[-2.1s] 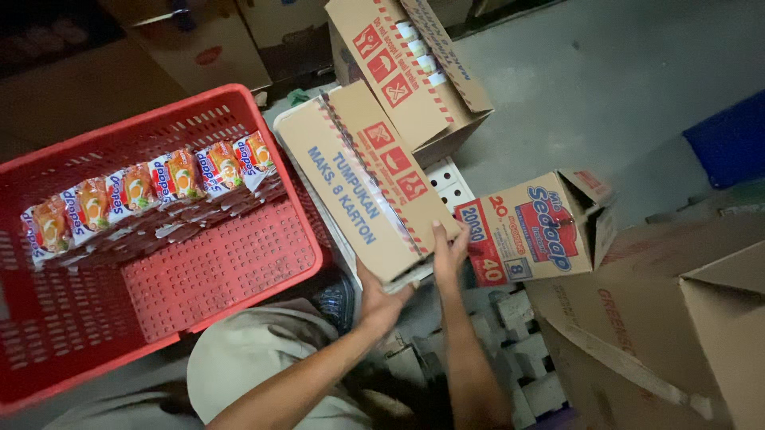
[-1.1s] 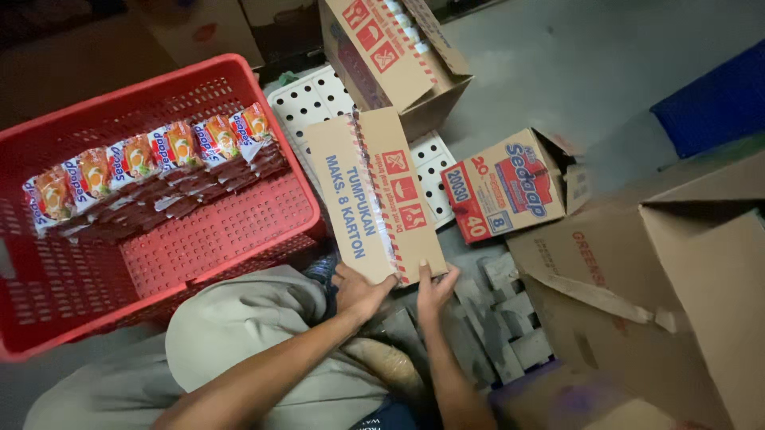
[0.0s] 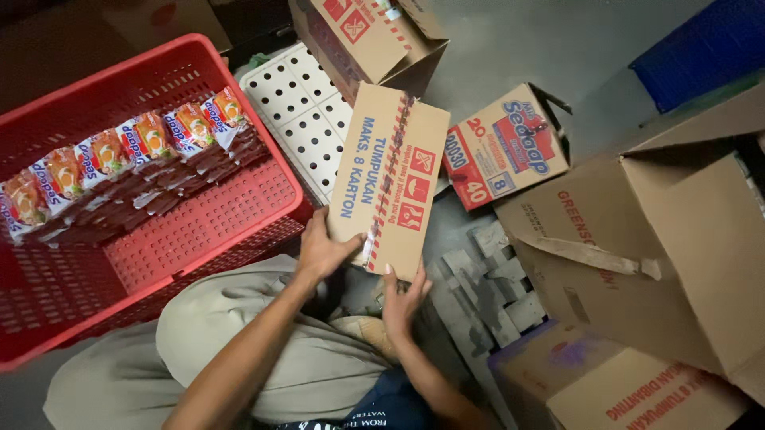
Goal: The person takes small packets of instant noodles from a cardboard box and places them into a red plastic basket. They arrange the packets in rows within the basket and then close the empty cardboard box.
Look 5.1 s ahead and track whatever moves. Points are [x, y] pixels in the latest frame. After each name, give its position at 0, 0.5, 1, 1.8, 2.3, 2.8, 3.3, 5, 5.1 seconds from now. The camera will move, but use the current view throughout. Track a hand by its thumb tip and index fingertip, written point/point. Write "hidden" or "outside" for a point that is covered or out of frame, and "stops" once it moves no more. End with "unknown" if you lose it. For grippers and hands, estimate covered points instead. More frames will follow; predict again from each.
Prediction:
empty Mie Sedaap cardboard carton: [504, 147] [504, 147] [504, 147] [504, 147] [504, 147] [546, 121] [534, 145] [561, 115] [560, 114]
left hand: [363, 243]/[330, 213] [353, 228]/[325, 200] [324, 209]/[284, 213] [334, 210]/[317, 236] [324, 237]/[338, 230] [328, 233]/[341, 227] [330, 234]/[334, 232] unknown
right hand: [390, 273]/[422, 264] [374, 268]/[405, 262] [409, 197]/[447, 174] [410, 141]/[439, 114] [411, 141]/[438, 121] [483, 133]/[502, 118] [528, 149]/[571, 117] [509, 161]/[508, 153] [509, 158]/[507, 150]

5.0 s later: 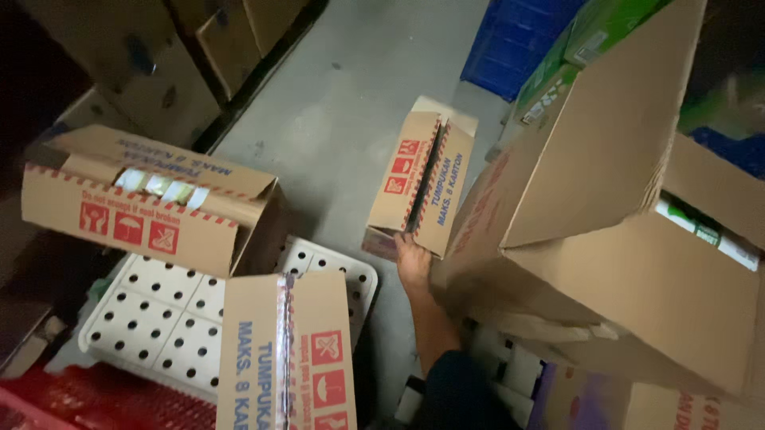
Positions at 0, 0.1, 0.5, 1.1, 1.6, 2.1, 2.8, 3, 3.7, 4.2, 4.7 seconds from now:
full cardboard noodle carton with taped seam: hidden hidden hidden [287, 407] [292, 407] [275, 370] [260, 355] [257, 355] [282, 377] [272, 364] [269, 349]
right hand: [404, 250]/[398, 243] [402, 247]/[396, 240] [406, 252]/[407, 234] [315, 286]/[319, 290] [334, 291]/[341, 287] [351, 265]/[365, 266] [343, 268]/[358, 267] [350, 273]/[365, 273] [422, 287]/[392, 318] [378, 327]/[392, 323] [336, 343]/[372, 319]

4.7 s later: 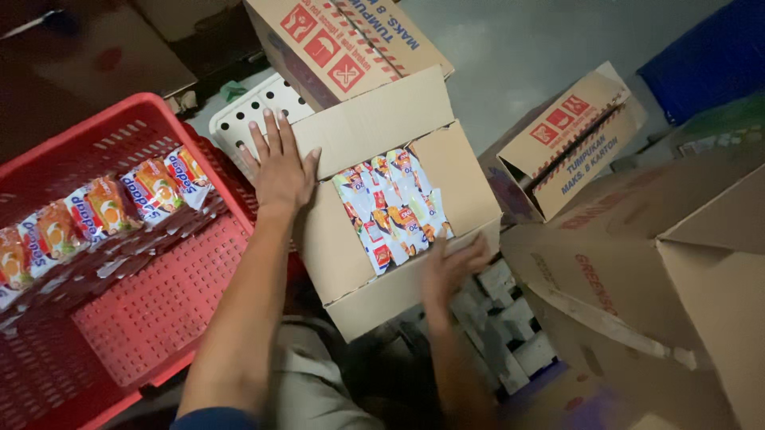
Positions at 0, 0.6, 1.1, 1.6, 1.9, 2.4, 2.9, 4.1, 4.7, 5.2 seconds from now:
full cardboard noodle carton with taped seam: [392, 213] [393, 215] [409, 237] [403, 228] [397, 215] [399, 219] [396, 216] [367, 231] [371, 229] [389, 224]
left hand: [316, 152]/[283, 123] [341, 175]/[314, 142] [361, 207]/[336, 175] [346, 194]/[338, 198] [340, 197]/[334, 167] [365, 228]/[358, 212] [298, 250]/[305, 239] [239, 334]/[252, 308] [232, 331]/[245, 309] [222, 276]/[229, 262]
right hand: [441, 241]/[480, 240] [453, 238]/[480, 234] [463, 274]/[491, 257] [451, 270]/[483, 255] [448, 246]/[481, 240] [493, 223]/[492, 217] [530, 183]/[535, 185] [268, 302]/[285, 253] [248, 322]/[273, 253] [447, 254]/[482, 244]

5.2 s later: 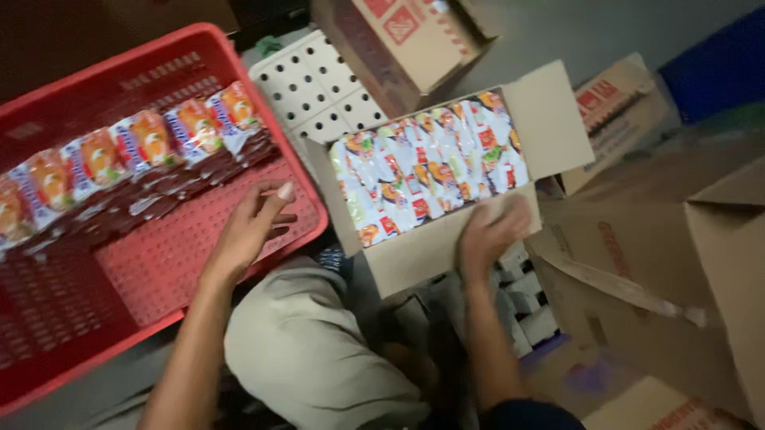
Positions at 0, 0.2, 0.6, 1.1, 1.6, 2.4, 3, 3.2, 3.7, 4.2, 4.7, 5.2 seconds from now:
full cardboard noodle carton with taped seam: [430, 173] [427, 172] [440, 160] [458, 151] [457, 153] [456, 158] [456, 160] [457, 163] [441, 169] [436, 173] stops
left hand: [290, 192]/[287, 188] [341, 191]/[316, 187] [370, 212]/[349, 215] [363, 215]/[331, 231] [393, 249]/[340, 192] [425, 253]/[358, 204] [431, 227]/[365, 201] [411, 211]/[362, 200] [382, 223]/[351, 211] [371, 220]/[343, 211] [357, 221]/[350, 214] [352, 212]/[357, 226]
right hand: [485, 204]/[520, 196] [521, 172]/[539, 184] [539, 158]/[533, 172] [555, 147]/[553, 153] [556, 143]/[555, 152] [556, 143]/[552, 155] [559, 146]/[560, 155] [553, 149]/[554, 150] [545, 155]/[536, 161] [536, 165]/[535, 164] [536, 167]/[531, 172] [536, 165]/[530, 172]

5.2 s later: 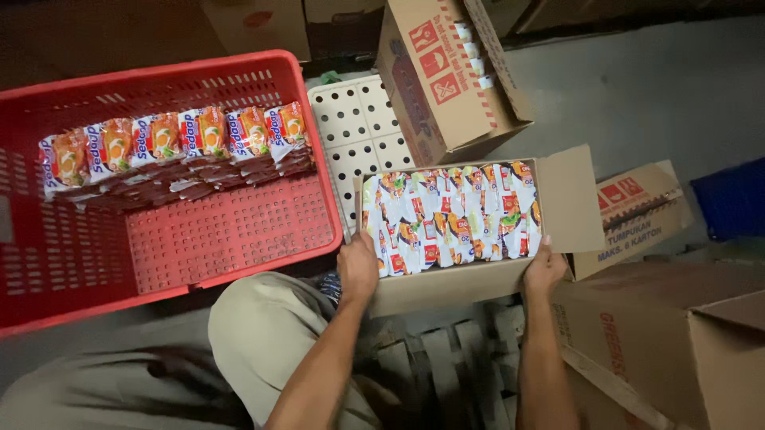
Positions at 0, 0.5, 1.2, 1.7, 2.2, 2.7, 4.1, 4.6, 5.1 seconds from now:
full cardboard noodle carton with taped seam: [452, 220] [446, 211] [444, 219] [440, 209] [443, 212] [435, 213] stops
left hand: [364, 235]/[366, 250] [358, 229]/[360, 242] [357, 247]/[352, 239] [356, 242]/[350, 232] [361, 253]/[334, 269] [321, 292]/[296, 252] [281, 261]/[276, 233] stops
right hand: [550, 236]/[544, 242] [545, 224]/[541, 235] [542, 237]/[533, 247] [543, 221]/[532, 233] [535, 252]/[553, 252] [440, 276]/[473, 254] [494, 226]/[489, 237] [501, 177]/[515, 170] [509, 170]/[507, 176]

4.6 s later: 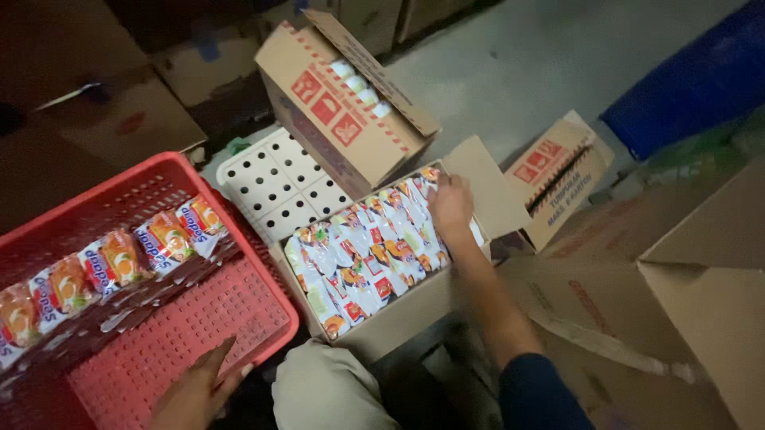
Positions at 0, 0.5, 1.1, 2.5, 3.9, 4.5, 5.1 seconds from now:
Mie Sedaap instant noodle packet: [453, 208] [454, 211] [426, 189] [38, 418] [80, 407] [78, 394] [73, 396]
left hand: [248, 373]/[232, 345] [244, 374]/[226, 344] [242, 377]/[233, 342] outside [74, 409]/[53, 417] [107, 374]/[68, 386] [124, 373]/[67, 383]
right hand: [431, 192]/[441, 181] [435, 185]/[436, 190] [474, 178]/[463, 192] [84, 421]/[81, 379] outside/[95, 422] outside outside

